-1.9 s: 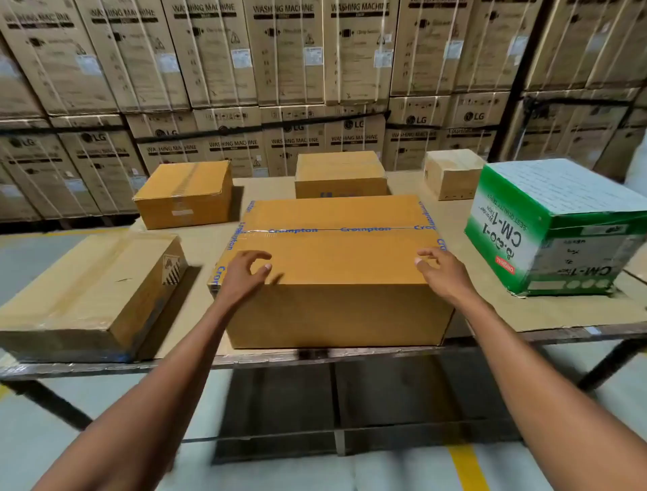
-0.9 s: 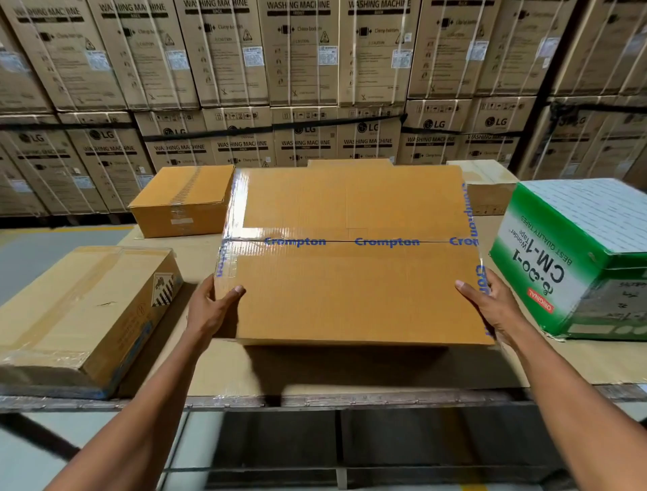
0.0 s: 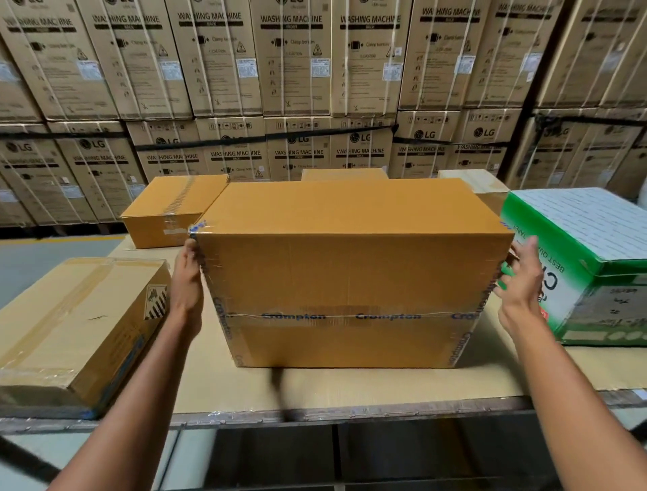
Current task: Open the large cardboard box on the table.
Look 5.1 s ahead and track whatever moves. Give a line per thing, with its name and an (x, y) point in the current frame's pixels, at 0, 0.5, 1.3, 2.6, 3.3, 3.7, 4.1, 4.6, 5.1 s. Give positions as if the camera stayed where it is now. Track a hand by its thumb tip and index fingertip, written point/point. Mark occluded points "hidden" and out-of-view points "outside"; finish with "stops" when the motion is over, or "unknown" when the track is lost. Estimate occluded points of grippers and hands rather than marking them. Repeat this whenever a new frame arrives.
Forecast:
large orange-brown Crompton cardboard box: (349, 271) (350, 272) (354, 284) (351, 320) (352, 322) (352, 322) (357, 323) (359, 329) (354, 351)
left hand: (192, 239)/(201, 240) (200, 224)/(202, 241) (233, 368)/(230, 359) (213, 390)/(210, 363) (212, 396)/(209, 367) (211, 398)/(208, 368) (205, 333)/(210, 319) (166, 338)/(183, 333) (256, 403)/(254, 359)
right hand: (528, 235)/(508, 235) (503, 225)/(495, 253) (475, 366)/(493, 352) (512, 346)/(506, 337) (514, 348)/(508, 336) (516, 347)/(509, 338) (493, 315)/(490, 311) (549, 332)/(561, 327) (468, 375)/(466, 350)

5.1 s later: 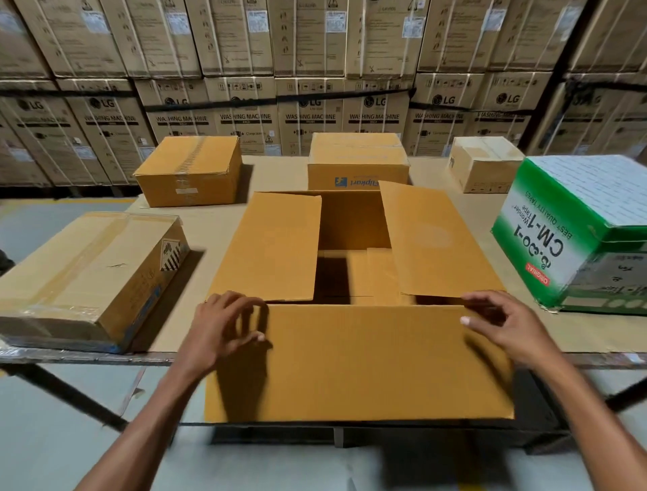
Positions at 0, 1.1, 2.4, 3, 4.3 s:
left hand: (264, 339)/(262, 302) (356, 279)/(341, 258) (240, 286)/(224, 260) (239, 287)/(225, 261) (272, 268)/(262, 250)
right hand: (462, 323)/(462, 301) (393, 345)/(411, 303) (389, 301)/(395, 295) (468, 250)/(505, 223) (474, 275)/(490, 261)

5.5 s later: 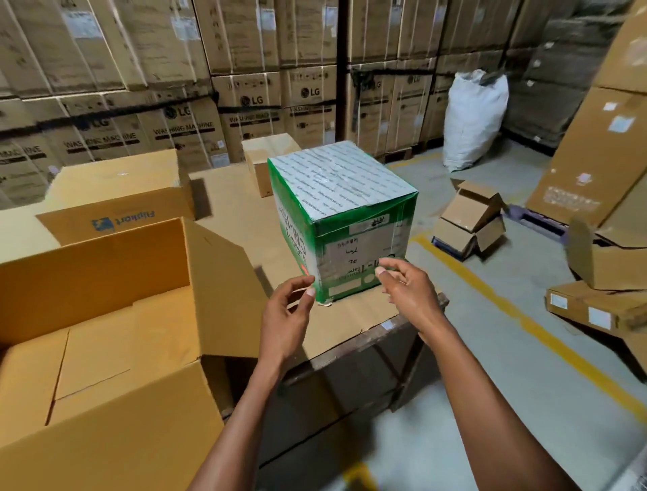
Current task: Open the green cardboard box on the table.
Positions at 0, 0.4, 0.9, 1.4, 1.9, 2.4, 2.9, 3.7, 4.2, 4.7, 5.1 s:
green and white CM-1 cardboard box: (342, 221) (342, 221) (353, 209) (339, 178) (337, 206) (357, 195) (341, 168) (365, 216) (387, 208) (371, 216) (368, 216)
left hand: (312, 289)/(315, 278) (311, 201)/(295, 199) (318, 195)/(312, 205) (334, 233)/(311, 222) (346, 252)/(323, 246) (312, 166)/(309, 175) (335, 232)/(313, 218) (323, 231)/(306, 220) (324, 209)/(345, 219) (382, 232)/(373, 234) (400, 187)/(394, 189)
right hand: (379, 269)/(377, 260) (380, 181)/(379, 176) (390, 182)/(387, 189) (398, 209)/(396, 189) (394, 236)/(396, 229) (397, 146)/(387, 155) (404, 208)/(402, 185) (426, 197)/(415, 190) (453, 159)/(439, 175) (407, 242)/(397, 211) (406, 236)/(400, 217)

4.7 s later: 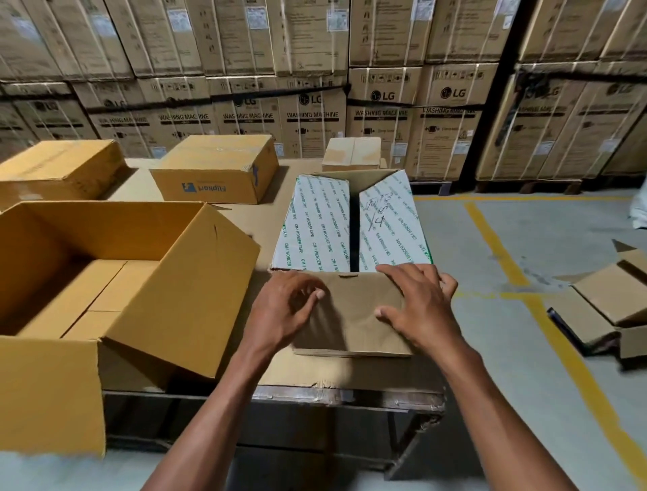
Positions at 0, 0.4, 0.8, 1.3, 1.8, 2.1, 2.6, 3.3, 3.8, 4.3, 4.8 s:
green and white CM-1 cardboard box: (352, 265) (352, 264) (353, 265) (353, 267) (357, 268) (361, 268) (364, 267) (361, 268) (356, 267) (358, 267) (329, 265)
left hand: (324, 293)/(322, 289) (379, 245)/(382, 244) (405, 241)/(395, 261) (337, 219)/(306, 186) (324, 297)/(307, 256) (323, 295)/(305, 256) (324, 295)/(304, 252) (323, 298)/(296, 241) (321, 292)/(292, 246) (322, 277)/(294, 240) (389, 263)/(386, 248)
right hand: (373, 315)/(376, 271) (386, 306)/(382, 280) (387, 313)/(386, 287) (377, 312)/(377, 276) (360, 290)/(374, 274) (320, 236)/(323, 248) (288, 241)/(310, 243) (386, 236)/(416, 229) (381, 292)/(402, 244) (379, 297)/(415, 233) (435, 264)/(452, 239)

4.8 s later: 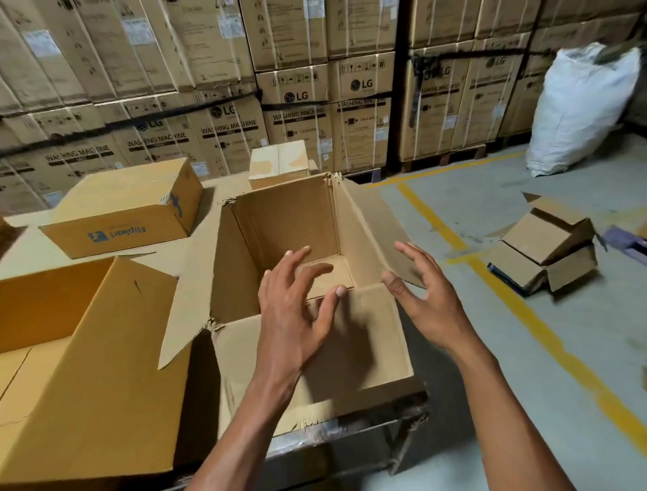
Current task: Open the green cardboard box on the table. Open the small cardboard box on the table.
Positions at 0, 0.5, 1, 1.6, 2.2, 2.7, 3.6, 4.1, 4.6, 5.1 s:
left hand: (338, 288)/(331, 270) (517, 274)/(520, 268) (463, 232)/(458, 226) (405, 164)/(399, 167) (334, 164)/(330, 163) (290, 162)/(277, 166) (304, 177)/(293, 176) (291, 136)/(286, 151) (307, 175)/(294, 173) (309, 167)/(293, 171)
right hand: (386, 275)/(396, 242) (505, 281)/(499, 259) (481, 218)/(475, 210) (415, 167)/(410, 164) (342, 151)/(338, 150) (298, 136)/(294, 134) (303, 156)/(292, 143) (283, 115)/(279, 129) (298, 147)/(287, 142) (300, 143)/(288, 139)

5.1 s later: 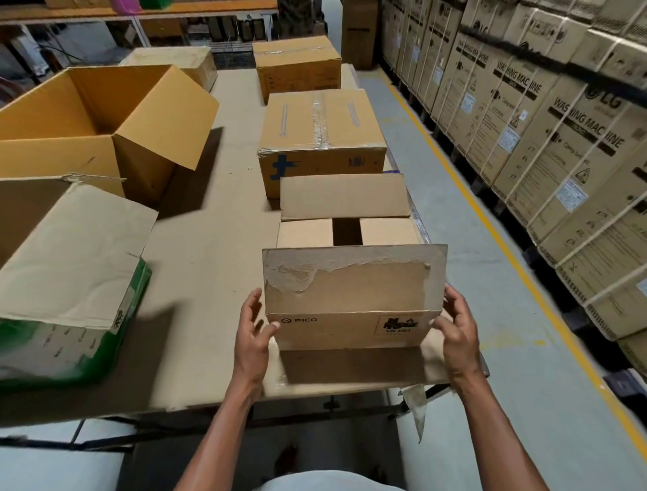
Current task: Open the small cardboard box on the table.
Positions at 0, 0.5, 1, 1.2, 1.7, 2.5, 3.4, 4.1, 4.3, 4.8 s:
small pale PICO cardboard box: (350, 268) (351, 288) (352, 282) (350, 282) (344, 286) (340, 285) (341, 280) (341, 291) (350, 294) (405, 292)
left hand: (276, 325)/(263, 290) (275, 308)/(286, 322) (346, 323)/(351, 312) (380, 316)/(378, 286) (322, 311)/(299, 271) (322, 333)/(295, 283) (334, 245)/(322, 202) (343, 254)/(327, 215) (377, 256)/(367, 229) (559, 296)/(561, 294)
right hand: (433, 316)/(439, 285) (434, 313)/(425, 300) (378, 339)/(392, 299) (381, 339)/(399, 295) (389, 335)/(406, 290) (308, 305)/(335, 258) (371, 340)/(407, 262) (376, 346)/(411, 267) (400, 324)/(444, 269) (602, 337)/(595, 314)

